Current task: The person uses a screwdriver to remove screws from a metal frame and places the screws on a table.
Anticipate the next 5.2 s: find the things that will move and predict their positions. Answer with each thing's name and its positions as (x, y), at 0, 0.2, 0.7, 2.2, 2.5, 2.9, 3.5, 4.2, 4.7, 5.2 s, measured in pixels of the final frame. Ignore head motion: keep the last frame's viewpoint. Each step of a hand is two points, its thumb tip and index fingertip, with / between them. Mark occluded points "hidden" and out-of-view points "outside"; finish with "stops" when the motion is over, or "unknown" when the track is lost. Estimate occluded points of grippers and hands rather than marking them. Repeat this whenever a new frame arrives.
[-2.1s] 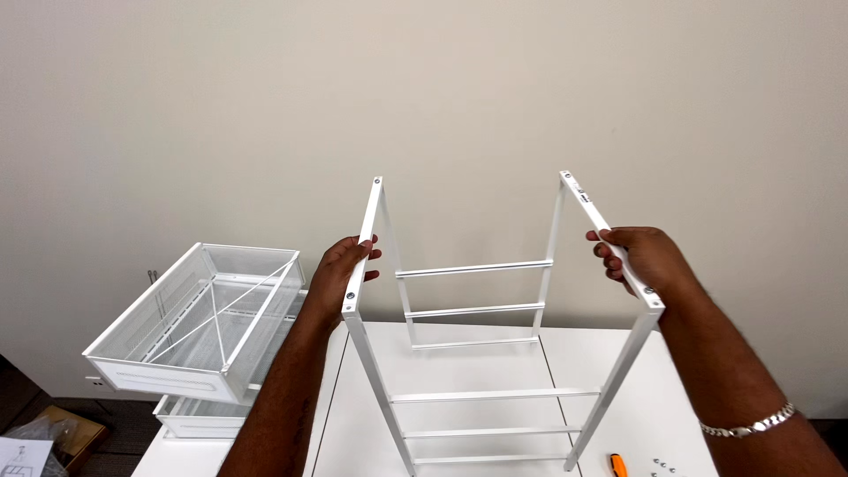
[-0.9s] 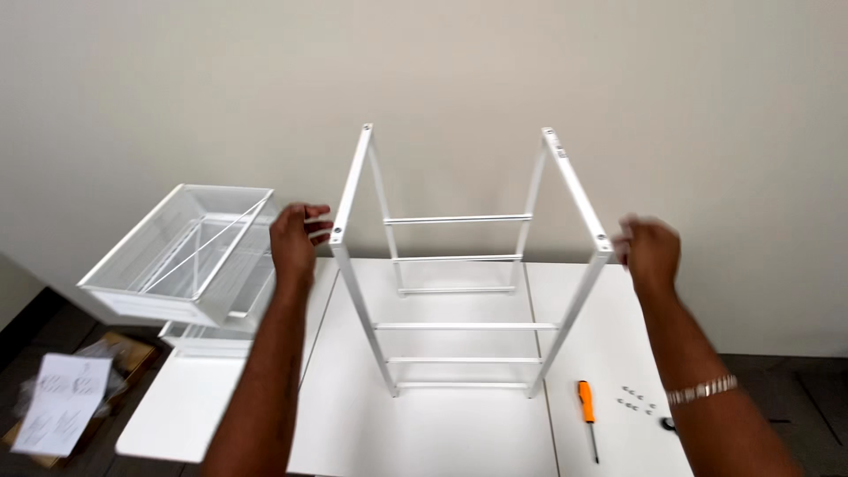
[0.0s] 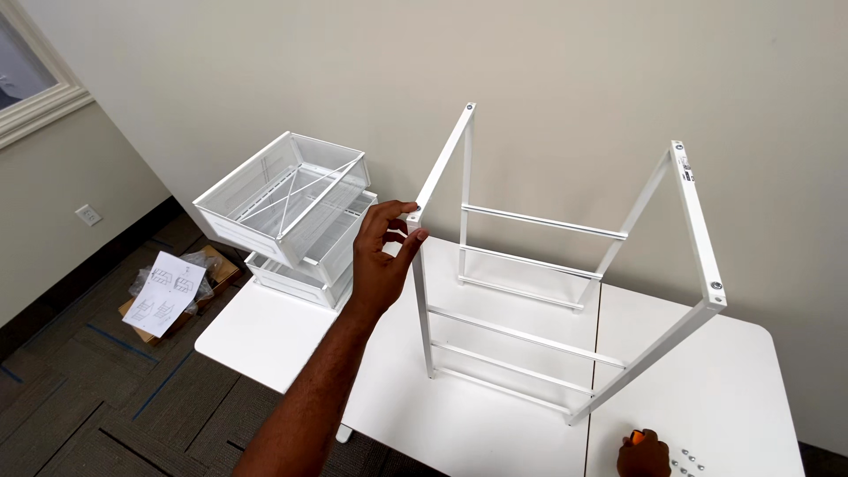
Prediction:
orange-handled screwdriver: (639, 440) (638, 445) (500, 258) (356, 124) (352, 126) (375, 118) (403, 139) (389, 134) (380, 134) (403, 130)
small silver screw: (416, 212) (416, 212) (416, 212) (481, 217) (479, 217) (478, 216) (472, 217) (463, 213) (455, 209) (446, 210)
left hand: (423, 231)/(416, 208) (428, 228)/(420, 200) (438, 219)/(439, 202) (430, 219)/(440, 205) (430, 219)/(439, 206) (434, 223)/(443, 207) stops
right hand: (628, 436)/(644, 433) (635, 438)/(639, 436) (577, 231)/(567, 231) (419, 54)/(411, 77) (398, 51)/(385, 68) (421, 56)/(403, 76) (438, 60)/(441, 99) (395, 67)/(398, 54) (386, 68)/(380, 66) (422, 58)/(418, 43)

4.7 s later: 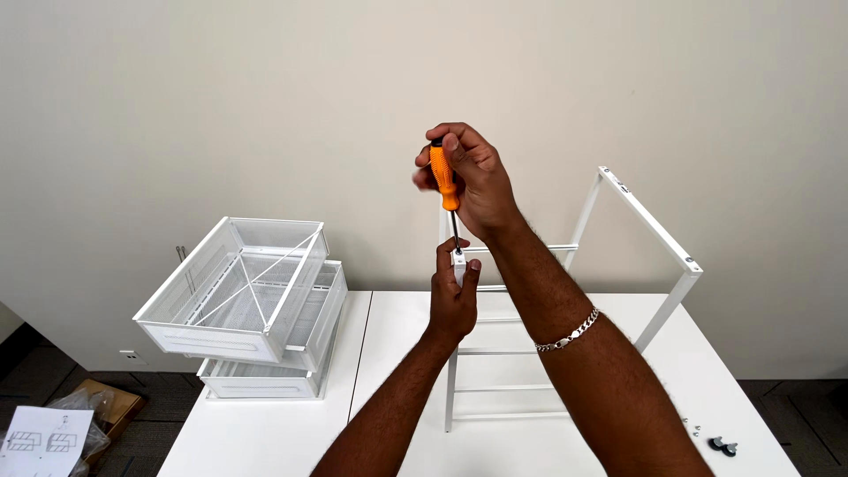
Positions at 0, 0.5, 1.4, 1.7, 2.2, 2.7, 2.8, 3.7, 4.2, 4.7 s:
orange-handled screwdriver: (448, 191) (462, 185) (467, 184) (466, 186) (384, 280) (440, 355) (448, 366) hidden hidden (495, 255)
left hand: (472, 264)/(469, 249) (471, 267)/(468, 251) (470, 265)/(468, 250) (471, 266)/(467, 250) (470, 258)/(468, 242) (448, 275)/(465, 249) (474, 261)/(474, 242) (475, 271)/(472, 240) (474, 270)/(468, 242) (462, 277)/(453, 234)
right hand: (449, 136)/(431, 135) (483, 126)/(464, 115) (481, 126)/(471, 115) (466, 130)/(461, 122) (397, 265)/(394, 234) (415, 371)/(443, 373) (432, 410)/(457, 420) outside unknown

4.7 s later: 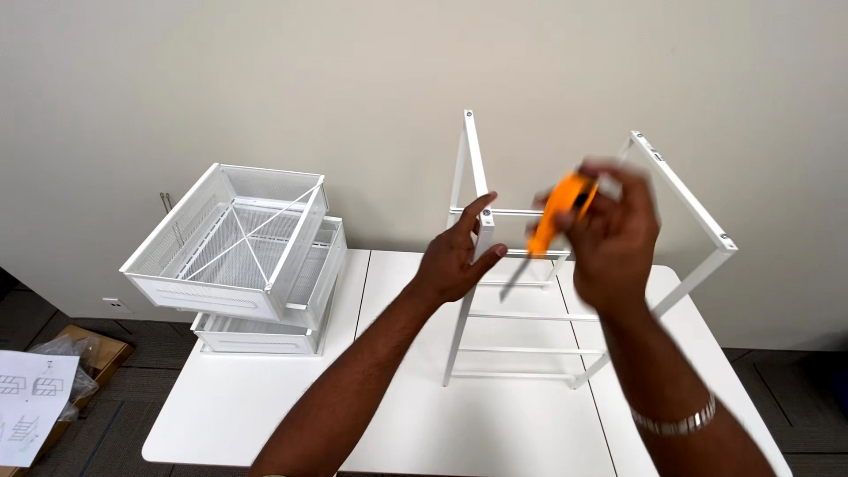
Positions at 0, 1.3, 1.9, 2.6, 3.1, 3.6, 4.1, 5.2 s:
orange-handled screwdriver: (549, 228) (502, 137) (501, 133) (500, 134) (502, 137) (491, 129) (498, 128) (489, 132)
left hand: (501, 248)/(490, 200) (495, 139)/(511, 122) (520, 138)/(504, 117) (529, 133)/(506, 108) (530, 140)/(502, 118) (512, 142)/(496, 106) (512, 144)/(503, 107) (517, 154)/(505, 114)
right hand: (553, 215)/(583, 174) (497, 88)/(519, 76) (507, 89)/(507, 63) (502, 91)/(511, 70) (495, 96)/(518, 77) (491, 91)/(495, 62) (500, 84)/(504, 57) (523, 146)/(507, 123)

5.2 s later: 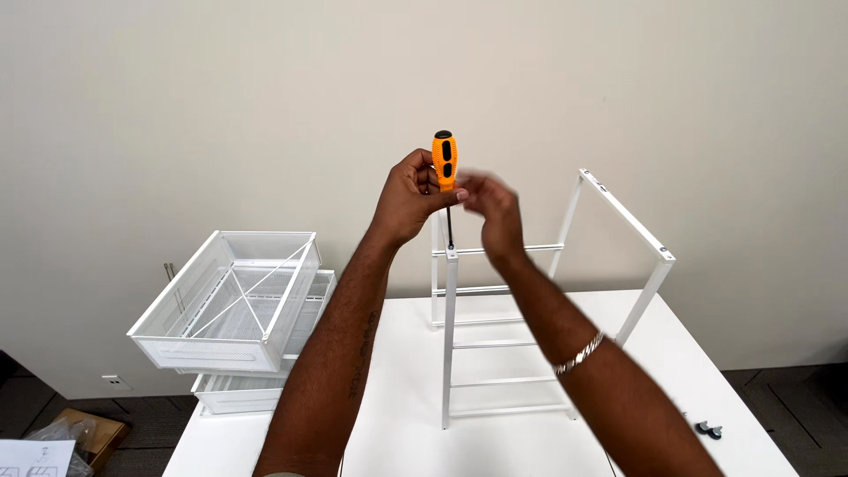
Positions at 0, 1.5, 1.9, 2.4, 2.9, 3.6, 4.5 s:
orange-handled screwdriver: (447, 182) (451, 183) (454, 182) (455, 183) (440, 174) (519, 234) (704, 365)
small silver screw: (450, 246) (451, 239) (453, 239) (452, 238) (455, 235) (561, 382) (704, 410)
left hand: (467, 196)/(454, 166) (457, 150)/(459, 107) (462, 150)/(470, 110) (463, 150)/(474, 123) (469, 125)/(428, 140) (557, 227)/(514, 206) (724, 373)/(710, 359)
right hand: (472, 190)/(458, 173) (448, 234)/(428, 238) (446, 231)/(432, 240) (448, 233)/(431, 235) (445, 235)/(437, 234) (563, 377)/(555, 380) (705, 411)/(704, 409)

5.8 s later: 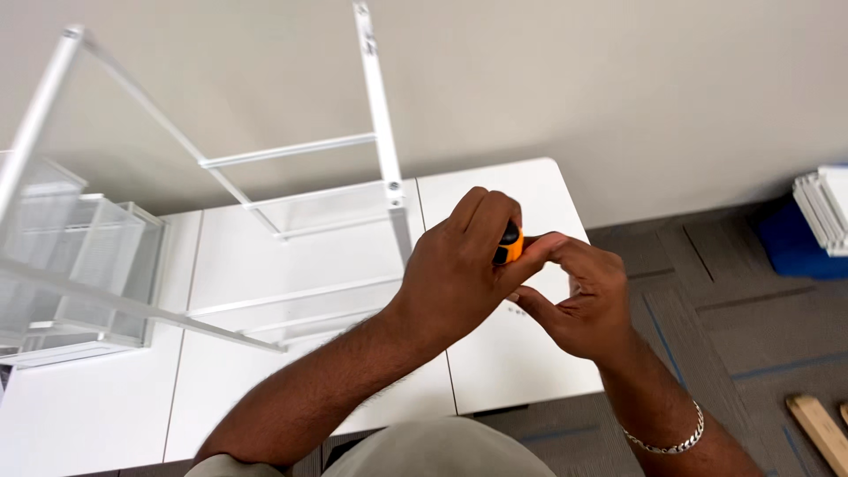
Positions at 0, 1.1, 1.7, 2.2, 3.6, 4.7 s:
orange-handled screwdriver: (510, 244) (375, 76) (368, 79) (352, 94) (354, 88) (369, 62)
small silver screw: (394, 186) (394, 186) (388, 185) (378, 184) (362, 193) (379, 183)
left hand: (554, 246)/(508, 229) (382, 163)/(399, 161) (384, 161)/(396, 163) (388, 176)/(386, 154) (417, 174)/(410, 176) (425, 180)/(416, 175)
right hand: (509, 289)/(515, 252) (372, 95)/outside (363, 97)/outside outside outside outside

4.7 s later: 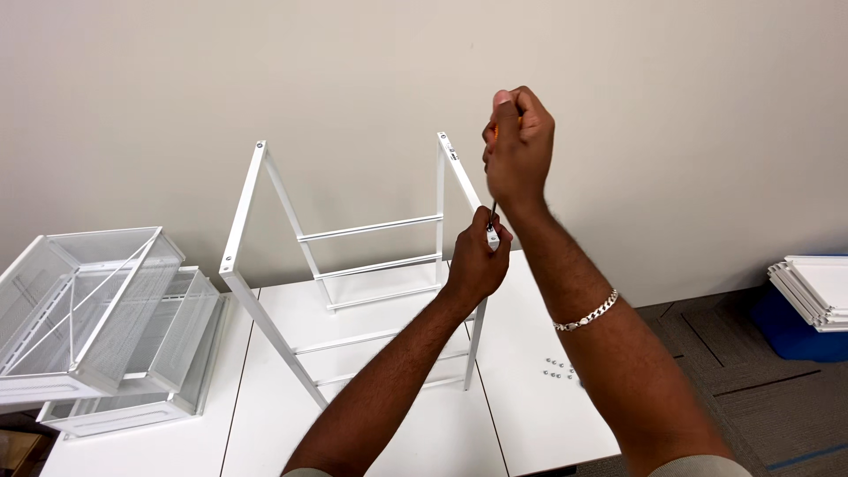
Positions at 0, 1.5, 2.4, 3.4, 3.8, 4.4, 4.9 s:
right hand: (510, 94)/(499, 119) (487, 102)/(486, 123) (496, 104)/(489, 117) (492, 96)/(515, 129) (501, 83)/(492, 106) (470, 87)/(491, 123) (490, 81)/(481, 112)

